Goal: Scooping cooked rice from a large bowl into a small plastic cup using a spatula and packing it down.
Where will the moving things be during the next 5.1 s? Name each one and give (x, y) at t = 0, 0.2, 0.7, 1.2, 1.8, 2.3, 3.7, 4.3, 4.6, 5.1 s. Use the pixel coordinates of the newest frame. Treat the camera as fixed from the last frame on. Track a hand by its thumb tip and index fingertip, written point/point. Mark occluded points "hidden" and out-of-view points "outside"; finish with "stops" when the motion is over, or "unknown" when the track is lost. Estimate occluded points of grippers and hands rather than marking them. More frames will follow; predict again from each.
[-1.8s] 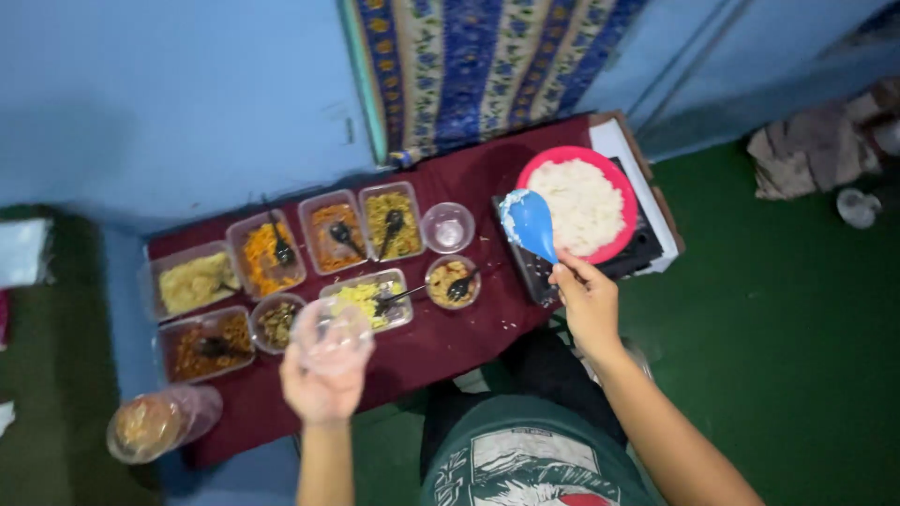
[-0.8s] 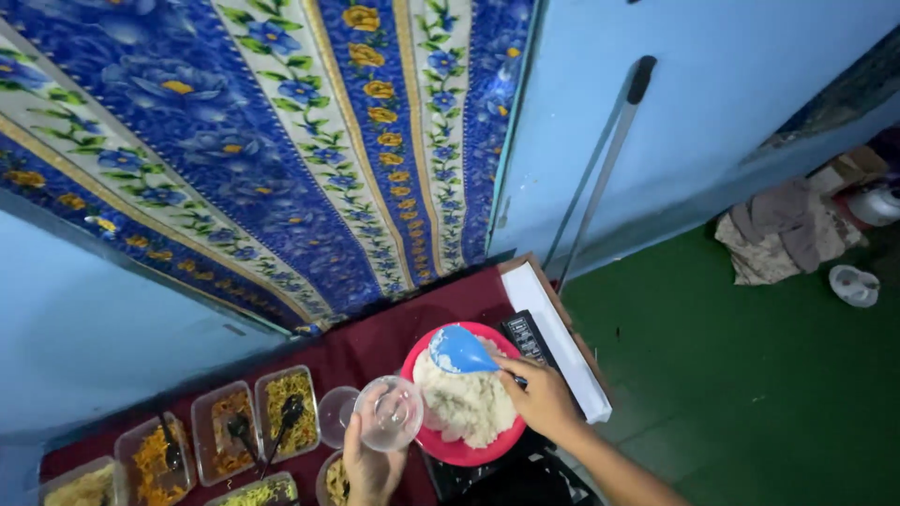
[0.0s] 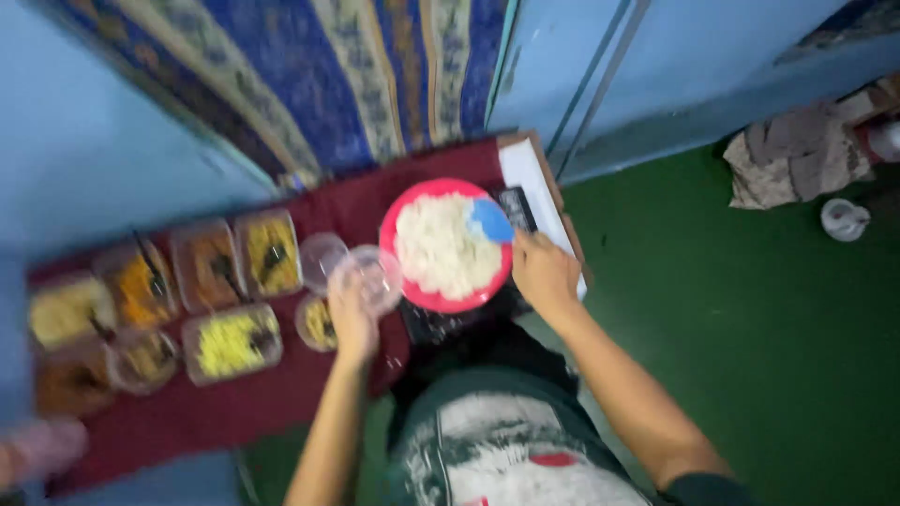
blue plastic rice spatula: (496, 225) (488, 219) (463, 249) (481, 248) (477, 261) (487, 262) (488, 219) (495, 228) (495, 231) (500, 219)
small clear plastic cup: (368, 280) (371, 274) (389, 266) (389, 265) (407, 265) (406, 263) (452, 243) (465, 245) (460, 245) (469, 238)
left hand: (354, 271)/(352, 258) (353, 275)/(350, 264) (372, 264)/(376, 255) (371, 263)/(374, 257) (387, 257)/(389, 251) (387, 257)/(389, 252) (454, 233)/(435, 215) (468, 230)/(454, 218) (467, 235)/(453, 222) (446, 225)/(451, 212)
right hand: (515, 243)/(515, 233) (513, 236)/(507, 223) (491, 269)/(478, 259) (506, 264)/(497, 260) (492, 270)/(489, 269) (505, 274)/(504, 268) (529, 237)/(511, 227) (528, 244)/(515, 230) (528, 246)/(513, 231) (532, 236)/(518, 218)

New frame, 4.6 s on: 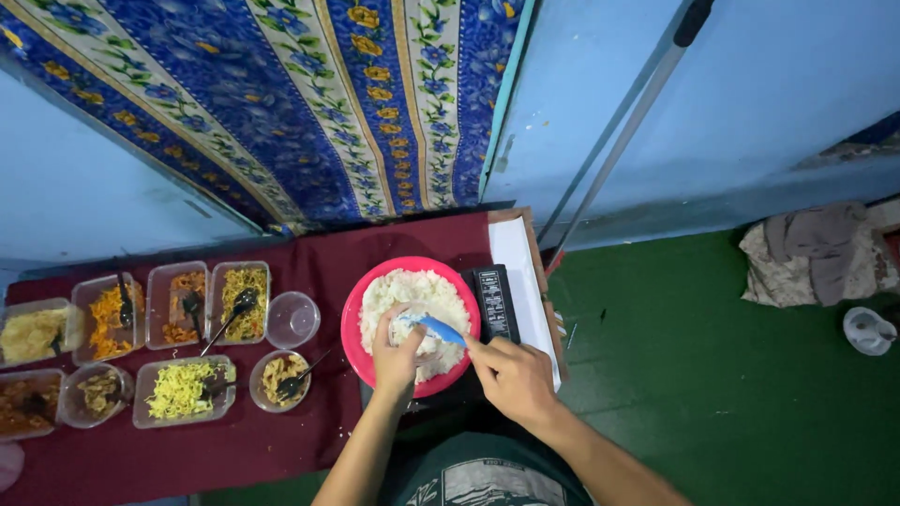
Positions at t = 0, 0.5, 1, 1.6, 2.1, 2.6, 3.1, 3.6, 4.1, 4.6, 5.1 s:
blue plastic rice spatula: (444, 332) (449, 322) (440, 323) (439, 325) (433, 332) (431, 332) (427, 328) (420, 336) (424, 356) (428, 367) (427, 358)
small clear plastic cup: (413, 335) (421, 331) (410, 335) (411, 334) (406, 339) (405, 337) (399, 333) (394, 329) (400, 341) (401, 359) (400, 345)
left hand: (421, 325)/(411, 308) (396, 316)/(409, 300) (373, 315)/(408, 302) (374, 317)/(410, 301) (375, 317)/(404, 303) (374, 317)/(404, 303) (369, 318)/(397, 302) (359, 316)/(393, 300) (358, 329)/(395, 315) (367, 351)/(399, 337) (369, 338)/(396, 323)
right hand: (476, 354)/(463, 335) (481, 345)/(467, 325) (474, 341)/(460, 328) (469, 344)/(456, 331) (458, 350)/(449, 338) (456, 348)/(449, 333) (455, 344)/(445, 329) (449, 346)/(437, 338) (458, 370)/(445, 364) (461, 380)/(449, 373) (460, 375)/(452, 369)

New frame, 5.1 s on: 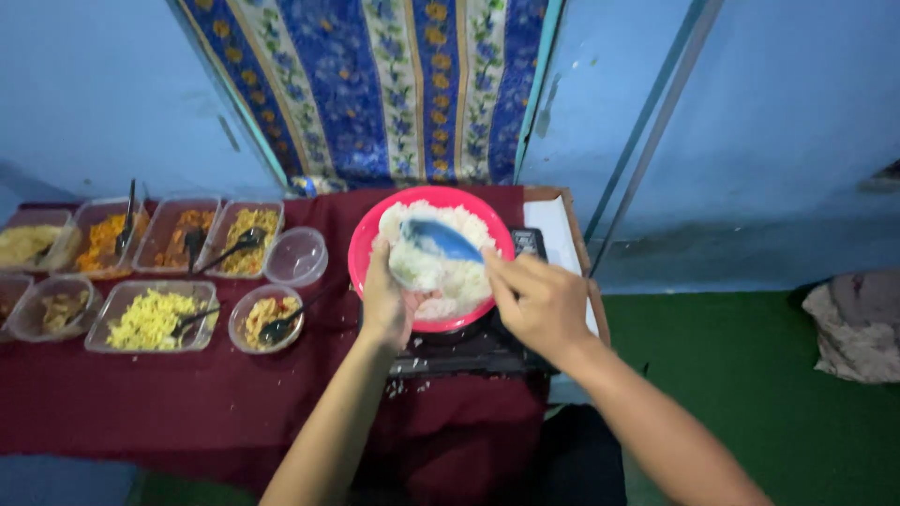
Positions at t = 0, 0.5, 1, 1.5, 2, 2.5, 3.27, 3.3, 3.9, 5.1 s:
blue plastic rice spatula: (453, 243) (482, 230) (451, 236) (456, 267) (478, 239) (436, 227) (431, 244) (431, 241) (445, 243) (456, 246)
small clear plastic cup: (418, 259) (352, 256) (349, 256) (350, 258) (371, 253) (399, 251) (405, 256) (405, 255) (411, 262) (419, 269)
left hand: (383, 234)/(416, 236) (316, 249)/(335, 226) (306, 254)/(328, 230) (304, 256)/(327, 233) (345, 235)/(366, 219) (357, 235)/(390, 230) (366, 235)/(400, 232) (367, 235)/(399, 232) (370, 238)/(406, 242) (369, 242)/(411, 235)
right hand: (492, 273)/(483, 261) (507, 259)/(502, 242) (485, 261)/(474, 249) (477, 277)/(468, 280) (498, 254)/(494, 243) (477, 253)/(460, 241) (476, 258)/(459, 248) (473, 262)/(456, 249) (489, 265)/(472, 252) (494, 262)/(485, 249)

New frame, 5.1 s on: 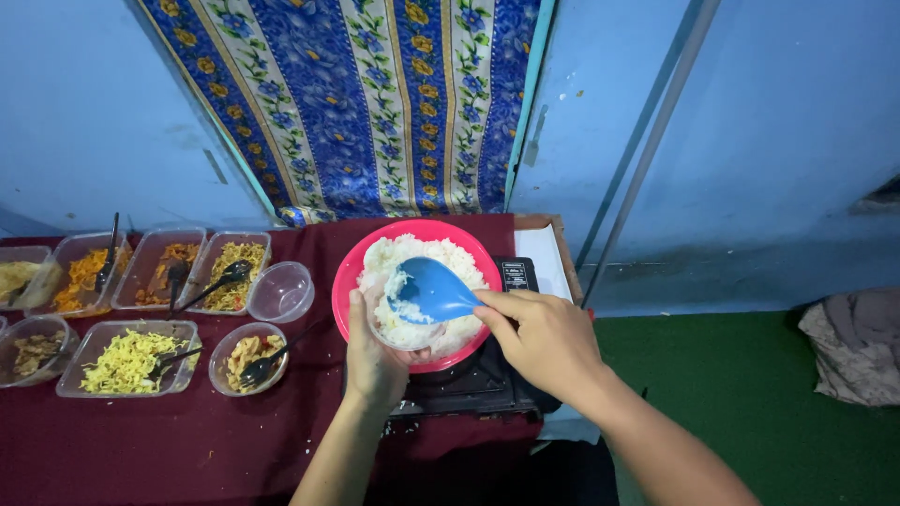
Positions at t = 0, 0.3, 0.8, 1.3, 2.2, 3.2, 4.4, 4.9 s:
blue plastic rice spatula: (442, 292) (445, 291) (451, 313) (454, 364) (474, 427) (472, 487) (467, 463) (461, 464)
small clear plastic cup: (405, 313) (403, 312) (414, 333) (421, 384) (430, 448) (445, 489) (439, 475) (436, 474)
left hand: (351, 288)/(397, 277) (349, 293)/(393, 277) (371, 325)/(402, 288) (365, 367)/(421, 336) (363, 433)/(420, 402) (405, 465)/(438, 442) (398, 458)/(458, 446) (390, 448)/(458, 437)
right hand: (481, 309)/(472, 294) (486, 311)/(476, 294) (494, 332)/(481, 309) (502, 380)/(483, 359) (528, 452)/(511, 433) outside/(505, 480) (510, 480)/(495, 449) (504, 484)/(495, 456)

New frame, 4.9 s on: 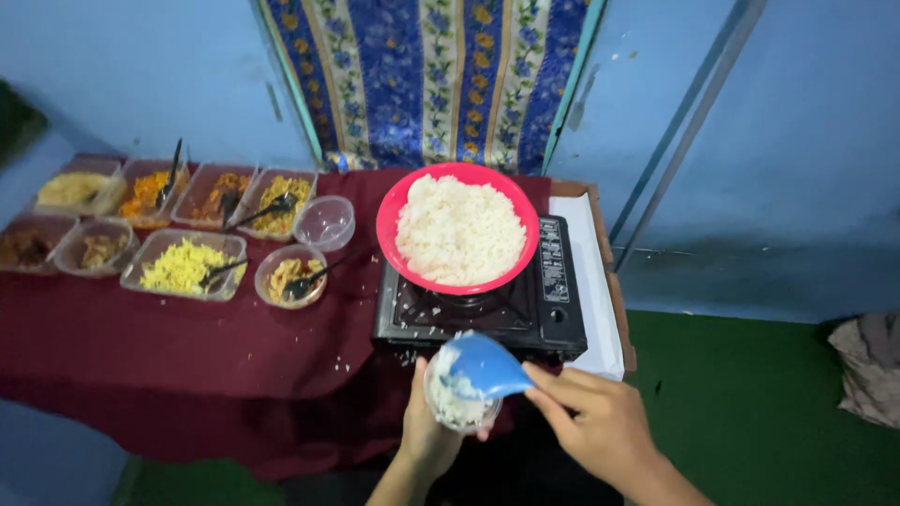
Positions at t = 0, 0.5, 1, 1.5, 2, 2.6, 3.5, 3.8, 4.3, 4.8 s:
blue plastic rice spatula: (494, 368) (485, 361) (488, 371) (490, 376) (492, 381) (487, 379) (487, 388) stops
small clear plastic cup: (463, 389) (458, 370) (458, 375) (458, 383) stops
left hand: (422, 359)/(486, 361) (420, 340)/(471, 335) (420, 346)/(472, 340) (418, 355)/(463, 343) (429, 353)/(483, 353) (422, 352)/(483, 360) (415, 358)/(475, 367) (424, 361)/(462, 347) (416, 358)/(474, 353) (413, 358)/(476, 366)
right hand: (533, 391)/(527, 365) (530, 382)/(520, 357) (534, 393)/(522, 366) (537, 395)/(524, 371) (537, 400)/(524, 375) (530, 396)/(516, 370) (529, 403)/(517, 380) stops

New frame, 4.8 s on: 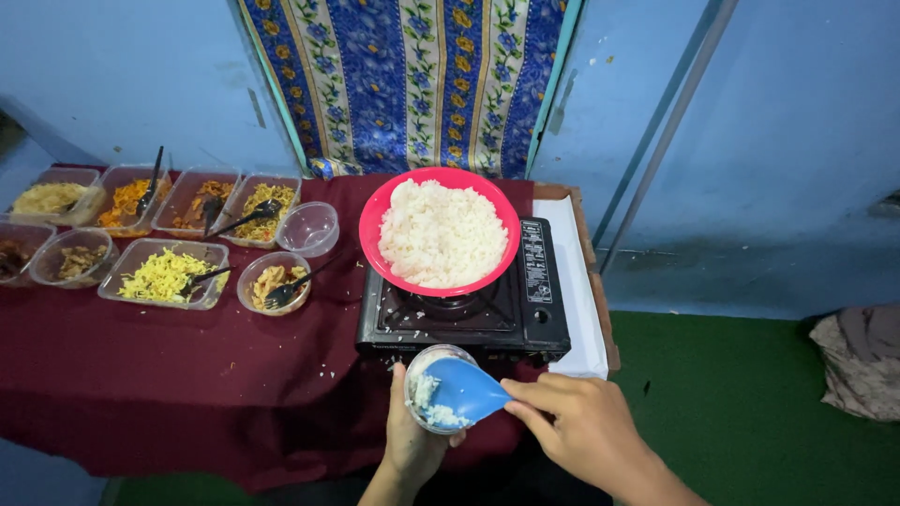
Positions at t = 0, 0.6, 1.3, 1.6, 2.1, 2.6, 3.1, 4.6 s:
blue plastic rice spatula: (471, 392) (476, 384) (474, 384) (471, 391) (476, 389) (476, 393) (475, 390) (474, 371)
left hand: (400, 364)/(463, 370) (404, 369)/(458, 359) (400, 366)/(472, 374) (402, 369)/(462, 367) (399, 370)/(462, 374) (406, 375)/(456, 364) (401, 376)/(457, 368) (407, 353)/(460, 349)

